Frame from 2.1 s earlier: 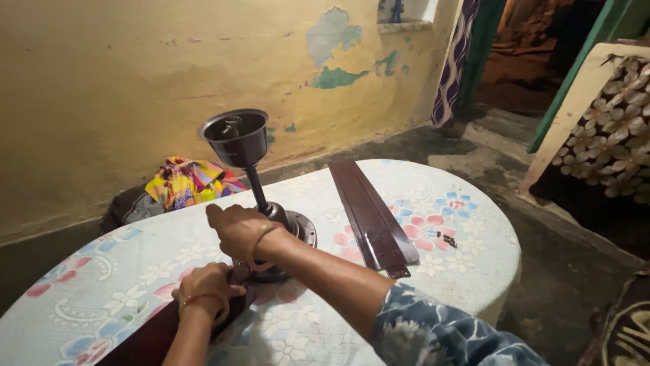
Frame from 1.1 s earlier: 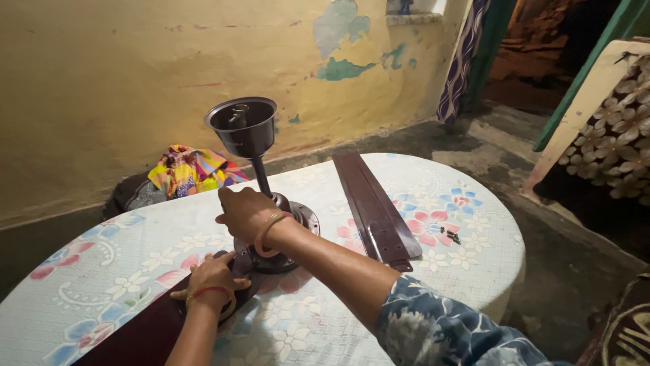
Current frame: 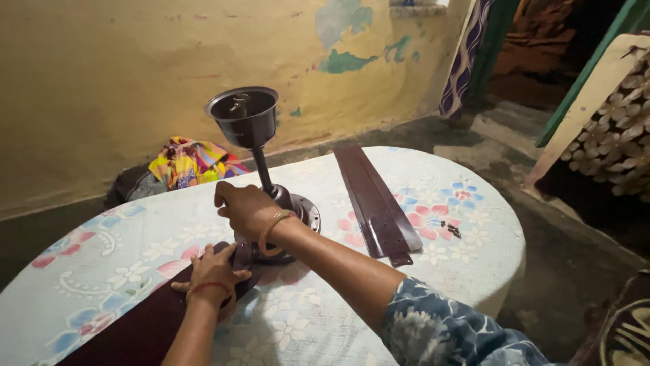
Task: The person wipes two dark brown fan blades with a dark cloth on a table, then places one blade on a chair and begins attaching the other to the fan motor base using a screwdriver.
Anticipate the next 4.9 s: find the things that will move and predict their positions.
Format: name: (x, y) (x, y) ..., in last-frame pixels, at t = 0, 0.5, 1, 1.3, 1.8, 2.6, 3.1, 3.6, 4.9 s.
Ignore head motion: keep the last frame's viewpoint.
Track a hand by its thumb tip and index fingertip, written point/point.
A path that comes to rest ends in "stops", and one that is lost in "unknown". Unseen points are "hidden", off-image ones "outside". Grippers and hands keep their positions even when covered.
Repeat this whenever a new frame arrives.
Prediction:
dark-handled screwdriver: (222, 203) (222, 209) (236, 195) (234, 197) (232, 200) (226, 198) (230, 198) stops
right hand: (222, 213)/(222, 203) (225, 218)/(217, 202) (230, 209)/(232, 194) (231, 220)/(208, 198) (219, 214)/(230, 196) stops

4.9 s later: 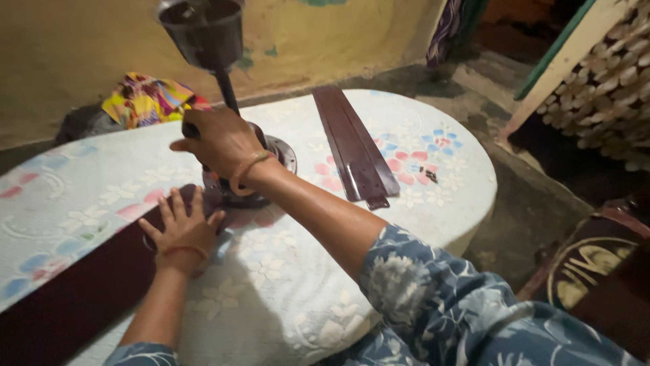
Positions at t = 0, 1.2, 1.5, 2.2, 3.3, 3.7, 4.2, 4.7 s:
dark-handled screwdriver: (192, 132) (191, 142) (195, 134) (198, 132) (193, 137) (191, 139) (199, 138) (212, 133)
right hand: (178, 143)/(190, 129) (190, 152)/(172, 134) (182, 147)/(189, 128) (190, 146)/(198, 131) (193, 154)/(190, 132) (186, 157)/(189, 132) (194, 153)/(196, 136) (201, 144)/(215, 119)

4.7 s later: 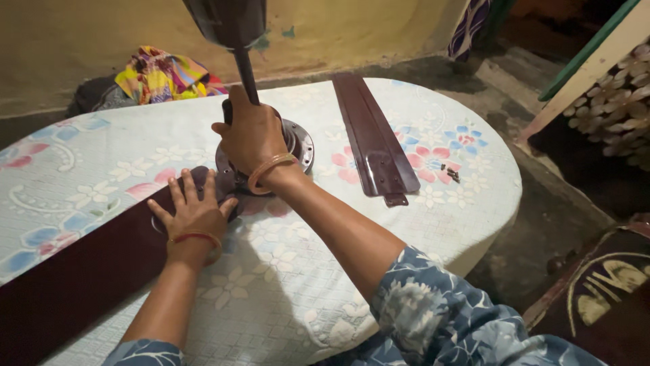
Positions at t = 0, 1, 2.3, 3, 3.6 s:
dark-handled screwdriver: (229, 114) (218, 119) (216, 116) (219, 119) (219, 125)
right hand: (217, 125)/(232, 99) (217, 138)/(224, 93) (213, 131)/(217, 107) (218, 135)/(216, 106) (220, 139)/(212, 108)

